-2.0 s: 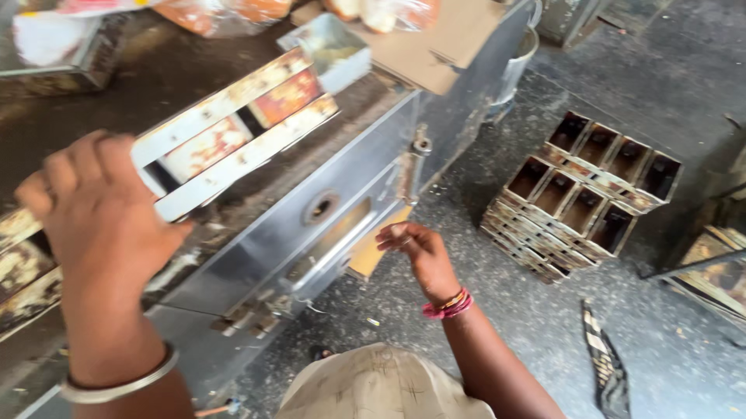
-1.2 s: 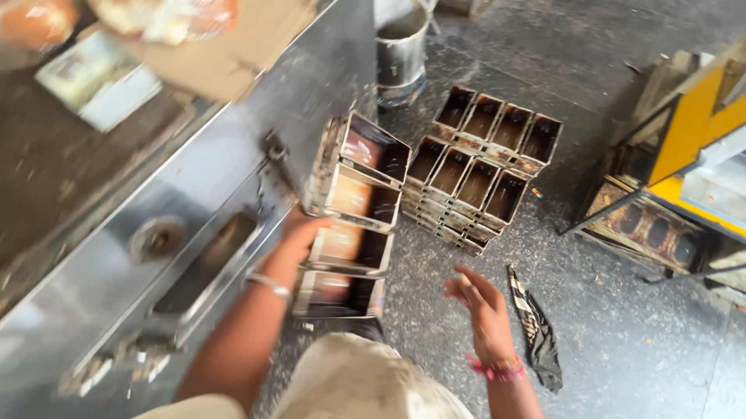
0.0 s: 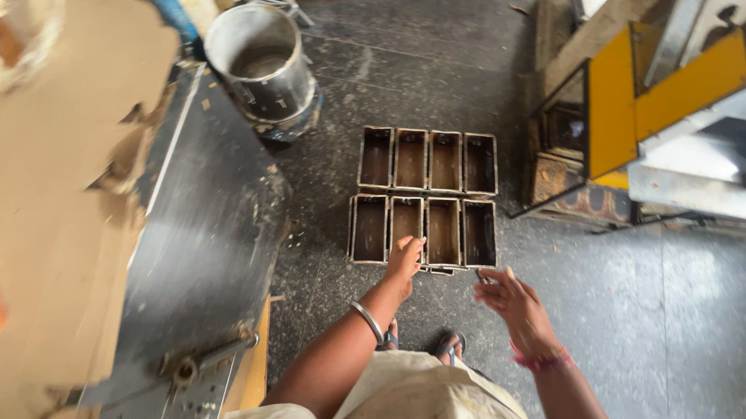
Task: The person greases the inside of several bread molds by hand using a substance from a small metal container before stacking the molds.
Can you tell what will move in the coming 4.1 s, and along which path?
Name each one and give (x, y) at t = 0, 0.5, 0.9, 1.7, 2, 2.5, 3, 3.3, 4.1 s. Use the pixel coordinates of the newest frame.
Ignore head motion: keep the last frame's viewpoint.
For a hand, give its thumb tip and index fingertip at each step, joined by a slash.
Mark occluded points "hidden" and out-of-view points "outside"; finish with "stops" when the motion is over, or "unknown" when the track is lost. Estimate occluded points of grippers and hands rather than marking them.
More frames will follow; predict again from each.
left hand: (419, 242)/(413, 239) (284, 348)/(286, 334) outside outside outside outside outside outside outside
right hand: (509, 272)/(482, 274) (402, 296)/(383, 310) (295, 382)/(293, 394) outside outside outside outside outside outside

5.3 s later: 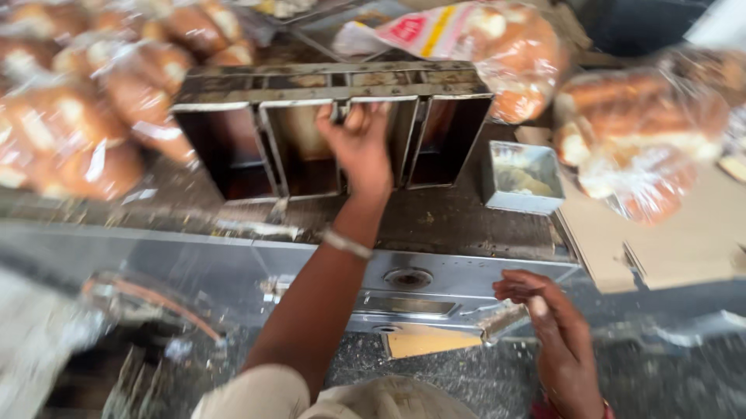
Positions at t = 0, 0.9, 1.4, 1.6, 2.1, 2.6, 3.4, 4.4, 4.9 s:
four-compartment metal bread mold: (336, 130) (333, 123) (346, 124) (346, 124) (342, 118) (365, 123) (354, 125) (344, 122) (340, 122)
left hand: (387, 111)/(339, 96) (382, 140)/(340, 107) (318, 184)/(281, 156) (299, 172)/(265, 157) (262, 95)/(233, 72) (275, 125)/(283, 60) (284, 129)/(285, 62) (281, 127)/(287, 67) (267, 126)/(275, 68)
right hand: (535, 296)/(506, 277) (508, 239)/(508, 219) (522, 201)/(535, 189) (508, 228)/(510, 199) (501, 182)/(501, 174) (322, 215)/(334, 206) (206, 159)/(230, 131) (259, 153)/(282, 137) (311, 179)/(344, 202)

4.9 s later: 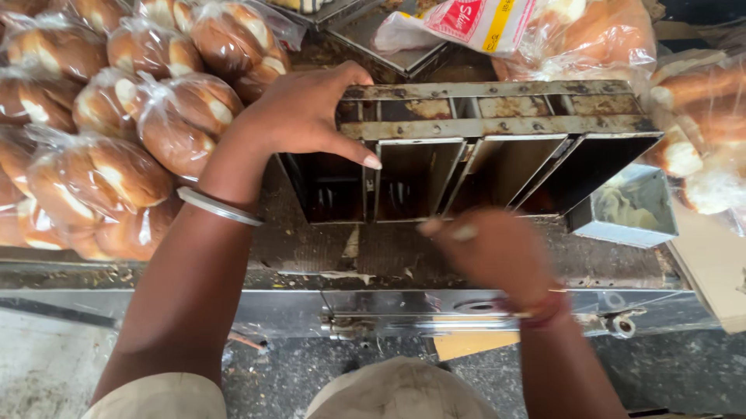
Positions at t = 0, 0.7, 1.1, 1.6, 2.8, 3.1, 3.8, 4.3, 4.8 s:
four-compartment metal bread mold: (457, 151) (448, 151) (448, 150) (436, 157) (406, 91) (436, 131) (459, 131) (468, 127) (465, 130)
left hand: (369, 167)/(363, 83) (358, 167)/(363, 77) (364, 165)/(373, 77) (346, 165)/(366, 70) (583, 95)/(581, 62) (719, 144)/(714, 108) (414, 119)/(378, 53) (411, 108)/(386, 66) (413, 105)/(384, 63)
right hand: (428, 225)/(457, 241) (437, 233)/(462, 223) (510, 179)/(516, 165) (557, 243)/(588, 268) (682, 289)/(691, 260) (674, 280)/(692, 261) (555, 214)/(533, 209) (276, 191)/(291, 146) (292, 193)/(308, 171)

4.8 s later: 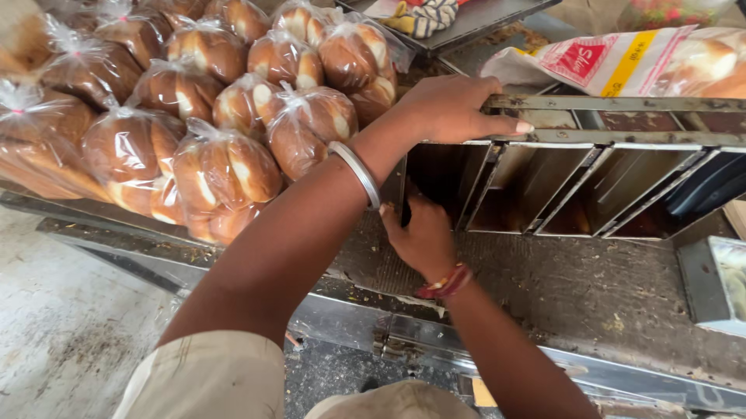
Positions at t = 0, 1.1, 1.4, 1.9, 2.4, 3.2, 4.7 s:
four-compartment metal bread mold: (577, 169) (567, 179) (561, 184) (571, 181) (542, 180) (534, 169) (505, 175)
left hand: (526, 136)/(497, 91) (502, 126)/(488, 92) (498, 129)/(486, 93) (499, 134)/(492, 98) (483, 143)/(474, 97) (474, 135)/(470, 91) (473, 131)/(452, 94)
right hand: (381, 201)/(398, 183) (448, 197)/(481, 151) (430, 227)/(464, 229) (595, 213)/(593, 190) (555, 218)/(570, 176) (517, 211)/(560, 157) (614, 254)/(633, 224)

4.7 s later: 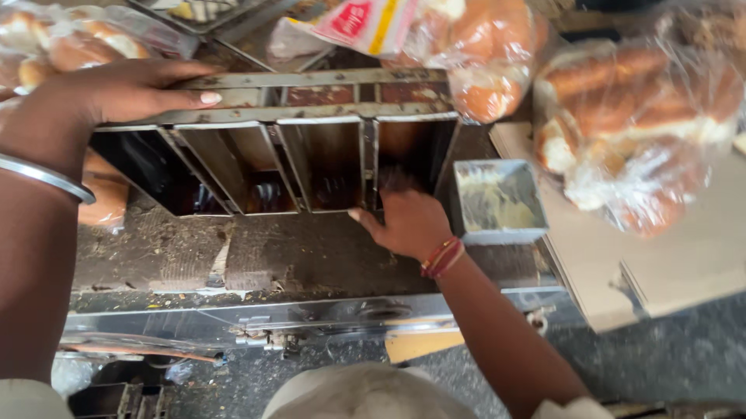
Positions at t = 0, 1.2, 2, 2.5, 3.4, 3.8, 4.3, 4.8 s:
four-compartment metal bread mold: (277, 142) (294, 139) (289, 134) (289, 135) (290, 127) (284, 114) (283, 128) (283, 130)
left hand: (213, 104)/(207, 70) (236, 99)/(216, 65) (222, 141)/(227, 53) (209, 138)/(234, 51) (214, 111)/(240, 43) (213, 116)/(224, 36) (211, 126)/(222, 46) (209, 131)/(217, 50)
right hand: (354, 196)/(381, 164) (396, 155)/(394, 134) (400, 148)/(402, 118) (418, 122)/(408, 109) (348, 169)/(346, 145) (325, 110)/(317, 91) (435, 255)/(445, 270) (494, 203)/(519, 205)

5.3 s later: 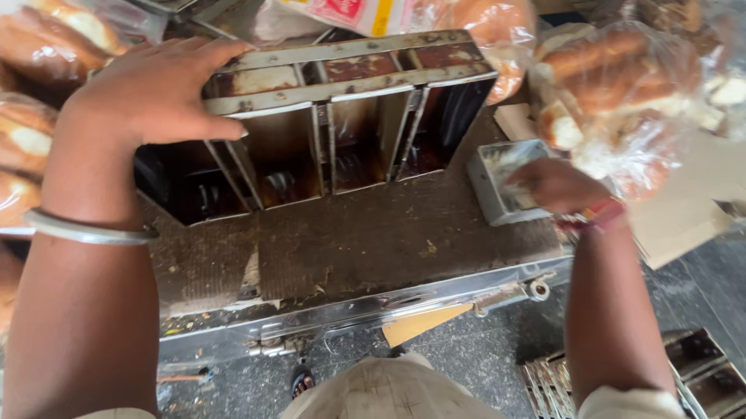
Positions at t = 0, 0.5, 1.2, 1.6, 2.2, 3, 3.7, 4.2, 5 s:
four-compartment metal bread mold: (317, 126) (325, 121) (335, 121) (333, 124) (329, 114) (324, 118) (302, 127) (289, 127) (307, 166)
left hand: (234, 133)/(237, 39) (248, 129)/(235, 45) (261, 125)/(242, 49) (265, 126)/(249, 52) (265, 116)/(237, 33) (250, 118)/(245, 45) (215, 125)/(193, 48) (312, 128)/(286, 27) (317, 212)/(312, 109)
right hand: (540, 193)/(506, 180) (361, 246)/(371, 244) (294, 174)/(283, 131) (294, 119)/(286, 104) (207, 165)/(188, 119) (379, 240)/(370, 275) (512, 157)/(523, 155) (522, 252)/(532, 213) (517, 386)/(533, 401)

